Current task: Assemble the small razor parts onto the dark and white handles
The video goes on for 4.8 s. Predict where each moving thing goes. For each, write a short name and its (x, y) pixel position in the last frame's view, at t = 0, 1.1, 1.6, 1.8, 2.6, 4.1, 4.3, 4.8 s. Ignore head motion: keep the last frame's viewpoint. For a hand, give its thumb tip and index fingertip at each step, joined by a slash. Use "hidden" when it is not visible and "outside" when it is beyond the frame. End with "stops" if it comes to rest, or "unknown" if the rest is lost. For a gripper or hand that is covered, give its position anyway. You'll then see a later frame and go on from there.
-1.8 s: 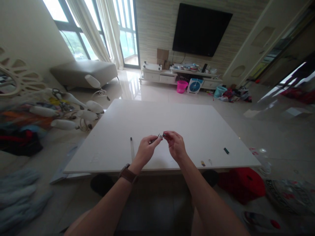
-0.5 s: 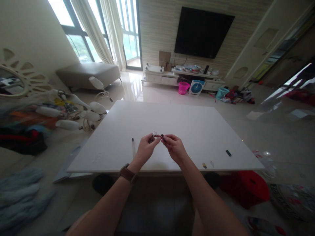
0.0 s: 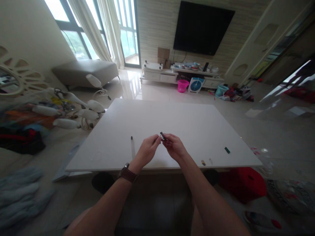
left hand: (162, 137)/(160, 145) (161, 138)/(159, 144) (159, 138)/(158, 143) (159, 139)/(158, 143) (158, 142)/(158, 146) (164, 143)/(162, 146) stops
right hand: (163, 134)/(164, 135) (164, 135)/(164, 135) (164, 137)/(164, 135) (164, 138)/(163, 136) (162, 142)/(163, 140) (165, 137)/(166, 137) stops

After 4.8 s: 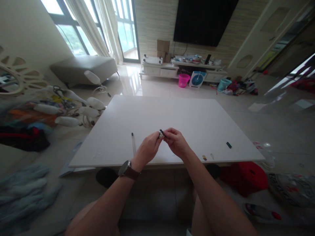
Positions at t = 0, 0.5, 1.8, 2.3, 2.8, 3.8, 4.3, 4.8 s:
dark and silver razor handle: (160, 136) (159, 135) (167, 144) (177, 146) (176, 142) (190, 152) (177, 146) (176, 144)
small dark razor blade cartridge: (162, 132) (161, 133) (168, 133) (178, 135) (182, 133) (193, 137) (179, 138) (171, 142)
right hand: (164, 132)/(165, 134) (162, 132)/(165, 134) (165, 135)/(165, 136) (175, 136)/(174, 137) (177, 134)/(175, 136) (195, 137)/(188, 143) (181, 129)/(180, 146) (174, 135)/(174, 149)

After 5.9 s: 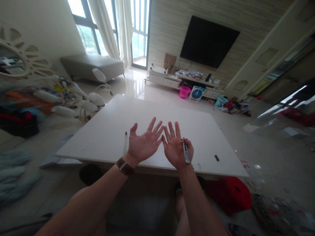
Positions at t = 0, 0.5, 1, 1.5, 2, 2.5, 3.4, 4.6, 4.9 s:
dark and silver razor handle: (186, 153) (189, 156) (185, 157) (184, 156) (183, 154) (181, 157) (174, 171) (176, 172) (176, 172)
small dark razor blade cartridge: (184, 139) (184, 139) (183, 139) (182, 139) (188, 139) (180, 140) (173, 144) (177, 146) (177, 146)
left hand: (139, 122)/(157, 117) (134, 121)/(155, 115) (137, 123)/(157, 117) (136, 123)/(157, 117) (166, 151)/(170, 132) (126, 117)/(146, 111) (124, 120)/(151, 113) (123, 121)/(153, 113) unknown
right hand: (183, 136)/(177, 122) (186, 141)/(175, 122) (182, 143)/(173, 122) (182, 143)/(173, 122) (183, 141)/(185, 122) (179, 143)/(174, 123) (175, 160)/(164, 127) stops

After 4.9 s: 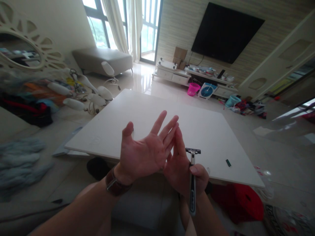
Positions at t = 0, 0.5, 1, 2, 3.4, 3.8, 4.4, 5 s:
dark and silver razor handle: (192, 184) (192, 184) (192, 185) (179, 170) (172, 187) (175, 188) stops
small dark razor blade cartridge: (193, 151) (194, 151) (194, 151) (194, 149) (187, 158) stops
right hand: (190, 169)/(178, 129) (190, 166)/(176, 129) (188, 167)/(174, 130) (176, 156)/(181, 127) (170, 180)/(159, 141) (173, 179)/(160, 140) (177, 178)/(166, 133) (174, 179)/(161, 135)

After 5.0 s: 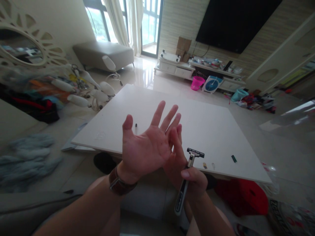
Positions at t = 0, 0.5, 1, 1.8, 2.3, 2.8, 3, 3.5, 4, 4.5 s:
dark and silver razor handle: (184, 185) (177, 181) (176, 180) (175, 178) (175, 176) (178, 175) (178, 174) (189, 158) (197, 154) (191, 149)
small dark razor blade cartridge: (196, 153) (198, 162) (196, 162) (195, 164) (196, 166) (199, 166) (198, 166) (202, 144) (194, 142) hidden
left hand: (134, 112)/(163, 101) (132, 111)/(164, 100) (133, 112)/(164, 101) (131, 112)/(163, 101) (131, 111)/(162, 100) (132, 109)/(162, 101) (134, 109)/(163, 101) (182, 152)/(187, 126) (183, 156)/(189, 135) (182, 146)/(179, 126)
right hand: (182, 175)/(166, 130) (170, 178)/(160, 145) (167, 177)/(159, 145) (165, 171)/(160, 144) (165, 172)/(162, 144) (168, 171)/(165, 147) (167, 170)/(166, 147) (191, 143)/(190, 122) (196, 140)/(184, 122) (190, 138)/(179, 124)

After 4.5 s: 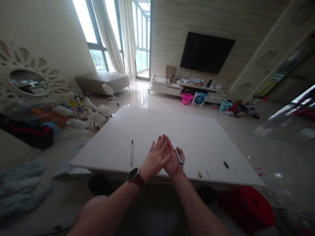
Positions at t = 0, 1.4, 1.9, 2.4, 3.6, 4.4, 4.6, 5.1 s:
dark and silver razor handle: (179, 157) (156, 159) (170, 158) (168, 158) (174, 152) (172, 161) stops
small dark razor blade cartridge: hidden (171, 148) (180, 147) (178, 147) (188, 148) (183, 150) stops
left hand: (171, 155)/(168, 137) (160, 136)/(160, 143) (163, 142)/(166, 140) (157, 139)/(167, 143) (141, 131)/(154, 125) (147, 131)/(163, 128) stops
right hand: (177, 147)/(167, 136) (161, 151)/(155, 133) (173, 148)/(160, 135) (169, 150)/(158, 138) (178, 145)/(173, 131) (175, 151)/(166, 135) stops

